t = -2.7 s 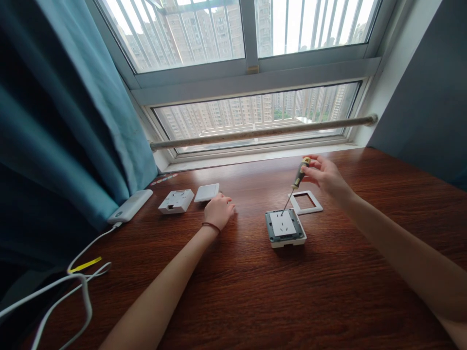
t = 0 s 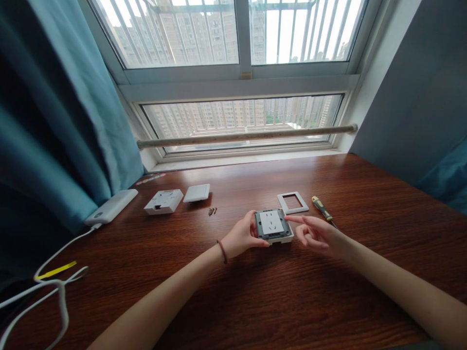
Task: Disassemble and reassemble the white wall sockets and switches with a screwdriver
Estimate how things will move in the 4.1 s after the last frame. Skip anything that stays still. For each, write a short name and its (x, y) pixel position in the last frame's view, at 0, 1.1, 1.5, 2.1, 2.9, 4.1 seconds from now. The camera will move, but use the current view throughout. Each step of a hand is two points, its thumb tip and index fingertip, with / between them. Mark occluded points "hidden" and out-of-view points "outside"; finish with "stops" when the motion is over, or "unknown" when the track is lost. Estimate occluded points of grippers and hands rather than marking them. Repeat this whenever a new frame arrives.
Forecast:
grey and white socket module: (271, 223) (304, 201) (306, 200) (302, 207) (301, 211) (299, 212)
white socket back box: (277, 236) (274, 226) (275, 227) (256, 200) (274, 220) (139, 236)
left hand: (270, 246)/(262, 217) (277, 247)/(262, 203) (275, 246)/(269, 210) (237, 205)/(254, 194) (277, 244)/(258, 207) (147, 244)/(115, 236)
right hand: (302, 218)/(286, 219) (316, 206)/(317, 206) (319, 203)/(319, 200) (313, 210)/(311, 201) (307, 215)/(301, 208) (311, 215)/(307, 206)

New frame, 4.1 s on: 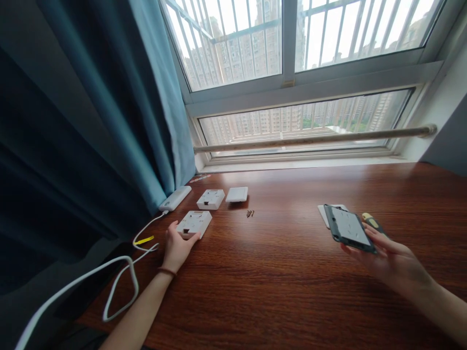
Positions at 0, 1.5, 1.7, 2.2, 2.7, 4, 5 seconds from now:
grey and white socket module: (349, 227) (307, 223) (308, 224) (316, 227) (317, 228) (315, 228) (310, 225)
white socket cover frame: (326, 213) (335, 213) (334, 212) (321, 226) (319, 228) (317, 228) (310, 225)
left hand: (198, 231)/(178, 221) (302, 227)/(305, 218) (303, 227)/(306, 218) (307, 227)/(316, 224) (308, 232)/(316, 225) (308, 229)/(310, 219) (300, 225)/(302, 219)
right hand: (364, 233)/(360, 222) (337, 224)/(334, 227) (338, 222)/(333, 225) (324, 246)/(316, 241) (334, 227)/(333, 218) (329, 229)/(329, 231) (328, 230)/(327, 230)

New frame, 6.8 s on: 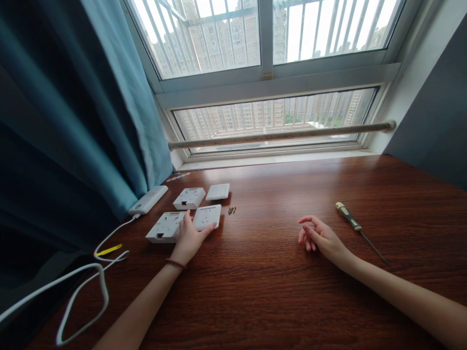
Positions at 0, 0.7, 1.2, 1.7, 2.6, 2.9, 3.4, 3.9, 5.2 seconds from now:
yellow and green screwdriver: (356, 227) (356, 227) (356, 227) (356, 227) (349, 217) (326, 217) (288, 223) (240, 209) (239, 213)
white socket back box: (166, 227) (166, 227) (166, 227) (169, 224) (174, 219) stops
right hand: (304, 225)/(301, 224) (303, 225)/(300, 225) (303, 226)/(300, 225) (302, 226)/(299, 226) (345, 222)/(353, 221) (332, 221)/(321, 216) (318, 241)/(306, 228) (320, 228)/(320, 207) (314, 232)/(307, 220)

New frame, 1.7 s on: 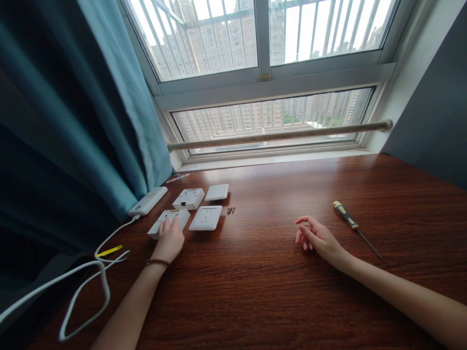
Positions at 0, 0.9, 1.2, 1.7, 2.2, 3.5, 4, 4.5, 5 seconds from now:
yellow and green screwdriver: (353, 225) (346, 216) (323, 216) (285, 223) (238, 209) (237, 213) stops
right hand: (300, 226)/(297, 225) (342, 221)/(351, 219) (329, 220)/(318, 215) (316, 240)/(303, 227) (317, 227)/(317, 206) (311, 231)/(304, 219) (301, 279)/(287, 225) (284, 299)/(271, 261) (284, 295)/(271, 259)

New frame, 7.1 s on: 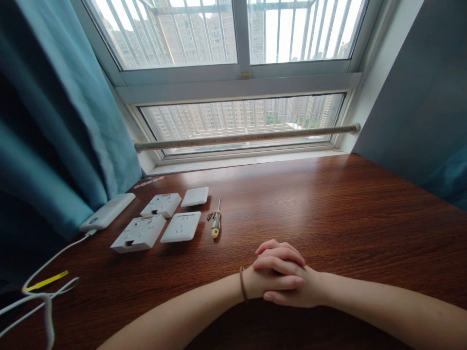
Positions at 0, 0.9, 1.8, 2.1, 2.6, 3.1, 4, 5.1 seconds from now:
left hand: (264, 267)/(263, 242) (269, 287)/(257, 248) (266, 278)/(258, 247) (267, 255)/(262, 245) (270, 262)/(261, 242) (285, 270)/(283, 263) (290, 242)/(285, 241) (282, 242)/(279, 243)

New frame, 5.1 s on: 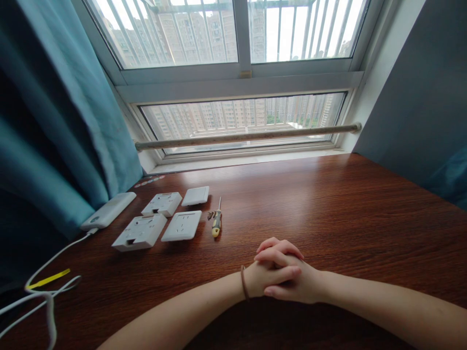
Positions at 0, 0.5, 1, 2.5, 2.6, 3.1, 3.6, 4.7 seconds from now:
yellow and green screwdriver: (217, 220) (217, 220) (217, 220) (217, 220) (217, 220) (217, 220) (217, 220) (220, 210)
left hand: (282, 241)/(279, 242) (288, 260)/(282, 261) (295, 259)/(291, 250) (293, 274)/(290, 264) (291, 275)/(288, 265) (293, 278)/(288, 269) (300, 275)/(302, 245) (226, 213)/(224, 217)
right hand: (269, 302)/(257, 263) (269, 301)/(258, 262) (268, 301)/(257, 263) (268, 302)/(257, 263) (268, 301)/(257, 263) (269, 301)/(258, 263) (269, 301)/(266, 240) (275, 243)/(272, 250)

